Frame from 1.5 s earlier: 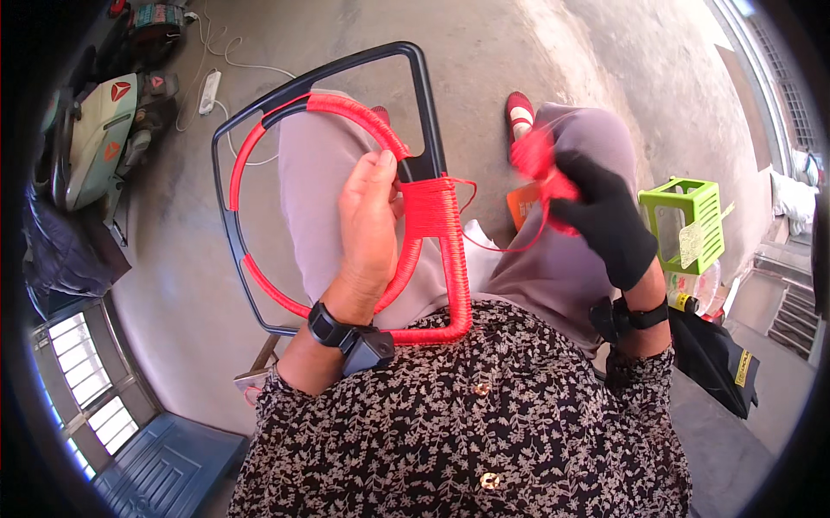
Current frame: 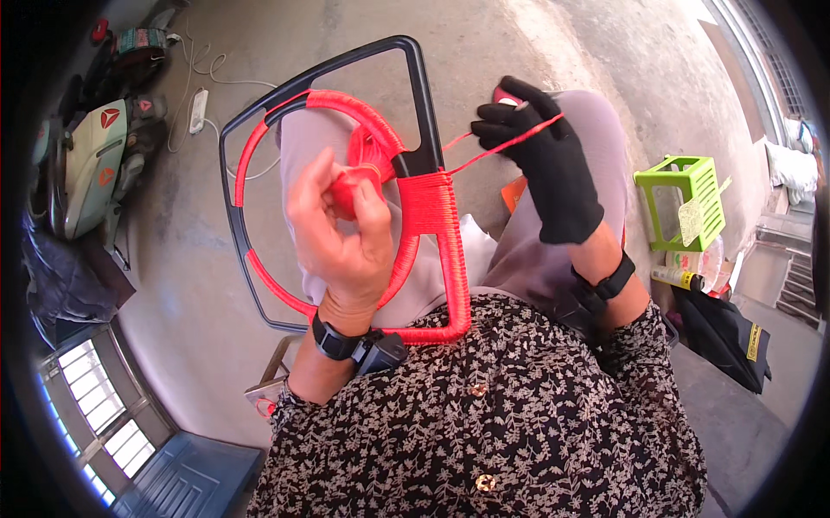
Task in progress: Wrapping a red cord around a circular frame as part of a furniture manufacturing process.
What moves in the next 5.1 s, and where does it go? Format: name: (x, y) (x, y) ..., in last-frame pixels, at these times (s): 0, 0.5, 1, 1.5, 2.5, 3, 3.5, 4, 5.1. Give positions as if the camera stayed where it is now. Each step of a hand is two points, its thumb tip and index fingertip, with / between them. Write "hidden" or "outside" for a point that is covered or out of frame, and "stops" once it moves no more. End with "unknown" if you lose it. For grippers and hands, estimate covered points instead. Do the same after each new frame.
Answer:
black frame with red-wrapped ring: (340, 194) (340, 194) (360, 198) (361, 198) (362, 208) (362, 208) (360, 211) (358, 210) (352, 213)
bundle of red cord: (363, 168) (479, 163) (524, 163) (524, 158) (552, 195) (557, 153) (584, 142) (657, 148) (549, 192)
left hand: (365, 183)/(322, 156) (382, 171)/(368, 147) (422, 164)/(431, 152) (433, 170)/(444, 181) (432, 170)/(447, 170) (440, 170)/(450, 168) (448, 177)/(455, 165) (447, 180)/(456, 161) (430, 169)/(464, 173)
right hand: (500, 120)/(506, 81) (471, 180)/(489, 131) (519, 176)/(530, 151) (512, 185)/(508, 164) (555, 197)/(545, 168) (601, 143)/(576, 120) (619, 140)/(595, 110) (677, 151)/(657, 121) (552, 155)/(536, 159)

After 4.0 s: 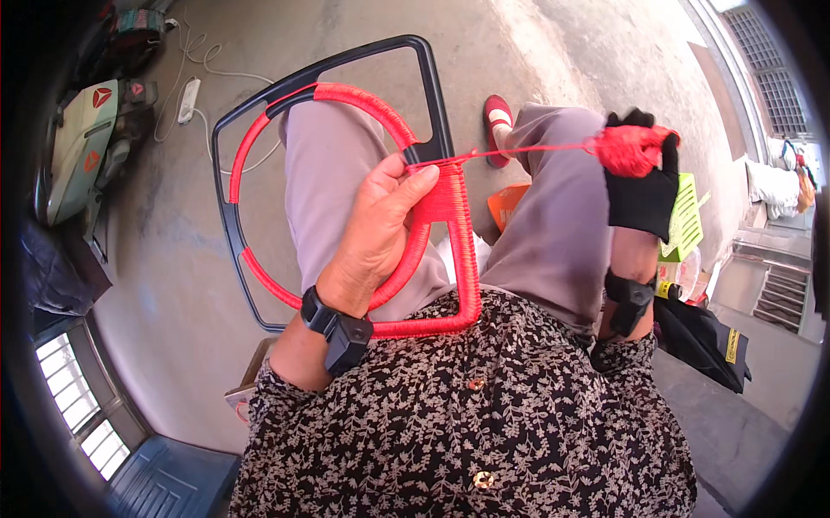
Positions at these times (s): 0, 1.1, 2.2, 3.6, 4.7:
black frame with red-wrapped ring: (342, 189) (337, 192) (328, 203) (283, 215) (334, 198)
bundle of red cord: (633, 148) (528, 183) (491, 177) (591, 172) (391, 172)
left hand: (429, 169)/(438, 152) (414, 156)/(446, 163) (405, 175)/(419, 186) (260, 159)/(319, 154) (393, 162)/(382, 130)
right hand: (652, 150)/(634, 122) (533, 148)/(516, 152) (457, 175)/(463, 177) (625, 151)/(582, 134) (428, 153)/(403, 120)

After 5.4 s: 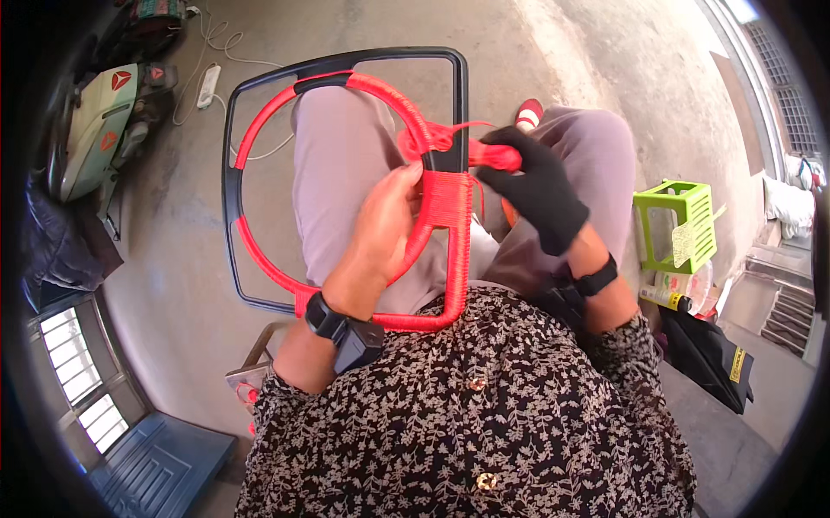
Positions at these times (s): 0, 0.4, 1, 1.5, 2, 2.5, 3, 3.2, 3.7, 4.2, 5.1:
black frame with red-wrapped ring: (345, 186) (331, 197) (330, 195) (332, 190) (337, 187) (282, 202) (292, 207) (311, 202) (228, 250) (219, 261) (246, 240)
bundle of red cord: (467, 149) (691, 218) (500, 193) (505, 191) (471, 202) (392, 139) (360, 158) (398, 157) (318, 287) (322, 279) (369, 280)
left hand: (424, 174)/(441, 164) (406, 177)/(415, 184) (413, 173)/(425, 169) (429, 172)/(446, 166) (390, 157)/(413, 150) (245, 183)/(311, 140) (255, 204)/(286, 183) (283, 188)/(319, 182) (153, 237)/(190, 236) (148, 266)/(186, 265) (195, 208)/(242, 216)
right hand: (482, 171)/(485, 149) (726, 209)/(704, 187) (468, 183)/(464, 185) (471, 183)/(467, 188) (449, 216)/(445, 195) (345, 160)/(342, 118) (307, 197)/(311, 178) (341, 187)/(339, 162) (308, 326)/(288, 297) (312, 315)/(291, 286) (353, 324)/(373, 305)

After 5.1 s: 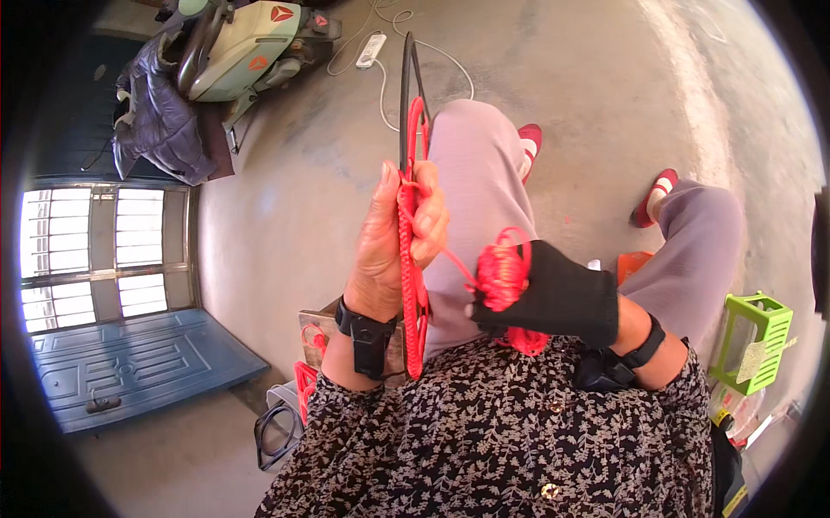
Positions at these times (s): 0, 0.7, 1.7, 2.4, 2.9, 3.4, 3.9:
black frame with red-wrapped ring: (414, 207) (476, 201) (482, 197) (487, 199) (500, 203) (489, 197) (484, 200)
bundle of red cord: (507, 285) (693, 252) (782, 370) (593, 260) (599, 212) (690, 291) (767, 323)
left hand: (374, 159)/(421, 186) (569, 207)/(566, 206) (580, 202)/(578, 217) (549, 194)/(558, 185) (546, 220)/(521, 173) (558, 198)/(563, 192) (565, 195)/(581, 195)
right hand: (478, 316)/(499, 307) (720, 197)/(711, 221) unknown

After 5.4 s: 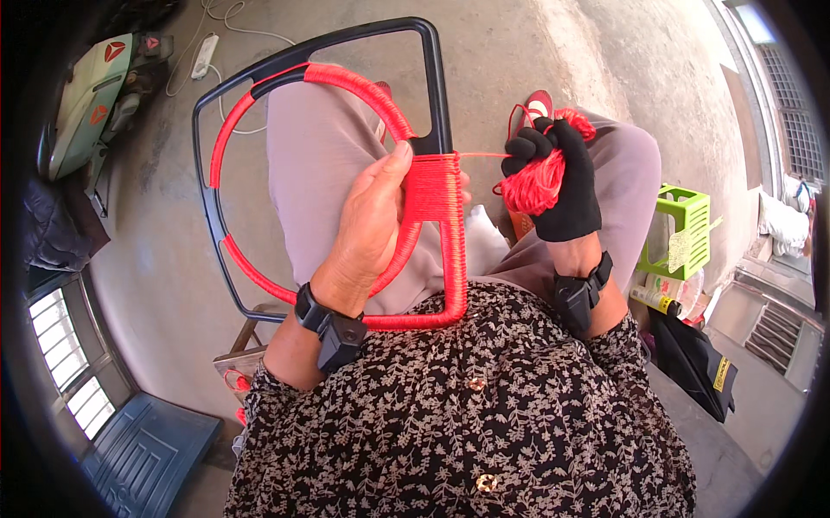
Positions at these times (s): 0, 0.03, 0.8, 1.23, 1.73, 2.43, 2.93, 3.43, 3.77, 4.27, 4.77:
bundle of red cord: (547, 166) (548, 166) (384, 159) (383, 134) (399, 138) (658, 178) (537, 170) (551, 178) (552, 179) (712, 232) (522, 227)
left hand: (398, 141)/(442, 149) (402, 143)/(444, 151) (403, 146)/(368, 105) (397, 157)/(406, 131) (389, 151)/(401, 131) (417, 154)/(434, 147) (422, 157)/(440, 150) (429, 158)/(437, 147) (437, 159)/(440, 151) (421, 151)/(433, 150) (400, 145)/(414, 140)
right hand: (563, 124)/(548, 129) (562, 125)/(549, 131) (448, 126)/(419, 100) (445, 159)/(436, 134) (547, 97)/(543, 84) (694, 186)/(668, 161) (531, 157)/(514, 134) (524, 167)/(514, 165) (513, 165)/(505, 170) (735, 221)/(721, 200) (527, 233)/(516, 201)

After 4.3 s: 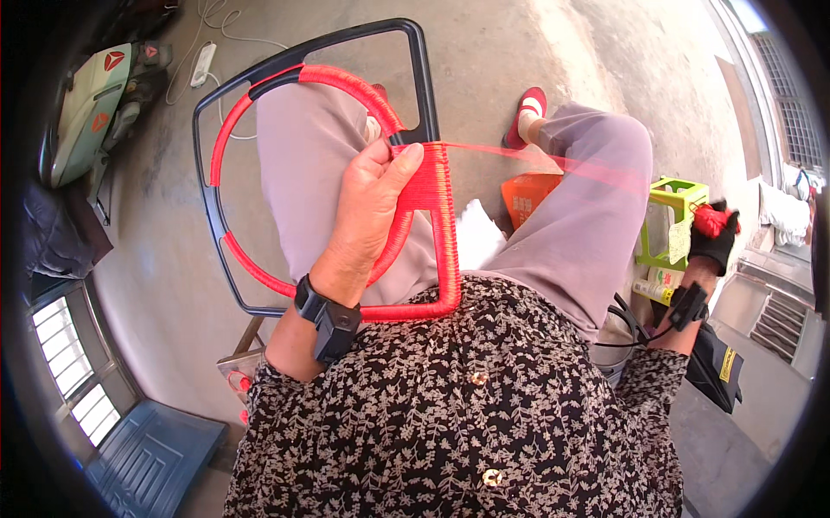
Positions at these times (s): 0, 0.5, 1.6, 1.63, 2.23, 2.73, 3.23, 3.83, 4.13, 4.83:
bundle of red cord: (712, 220) (518, 218) (549, 190) (547, 207) (707, 218) (481, 172) (513, 172) (542, 152) (532, 146) (532, 142)
left hand: (413, 145)/(425, 144) (392, 141)/(407, 135) (404, 142)/(408, 138) (405, 141)/(412, 142) (399, 146)/(408, 137) (384, 147)/(401, 123) (401, 144)/(427, 137) (409, 146)/(434, 143) (400, 153)/(425, 155) (386, 131)/(396, 127)
right hand: (734, 208)/(719, 187) (523, 224)/(511, 193) (536, 160)/(530, 137) (527, 180)/(522, 156) (723, 208)/(713, 197) (453, 157)/(448, 167) (499, 156)/(486, 163) (568, 119)/(535, 110) (546, 105)/(531, 109) (549, 101)/(531, 107)

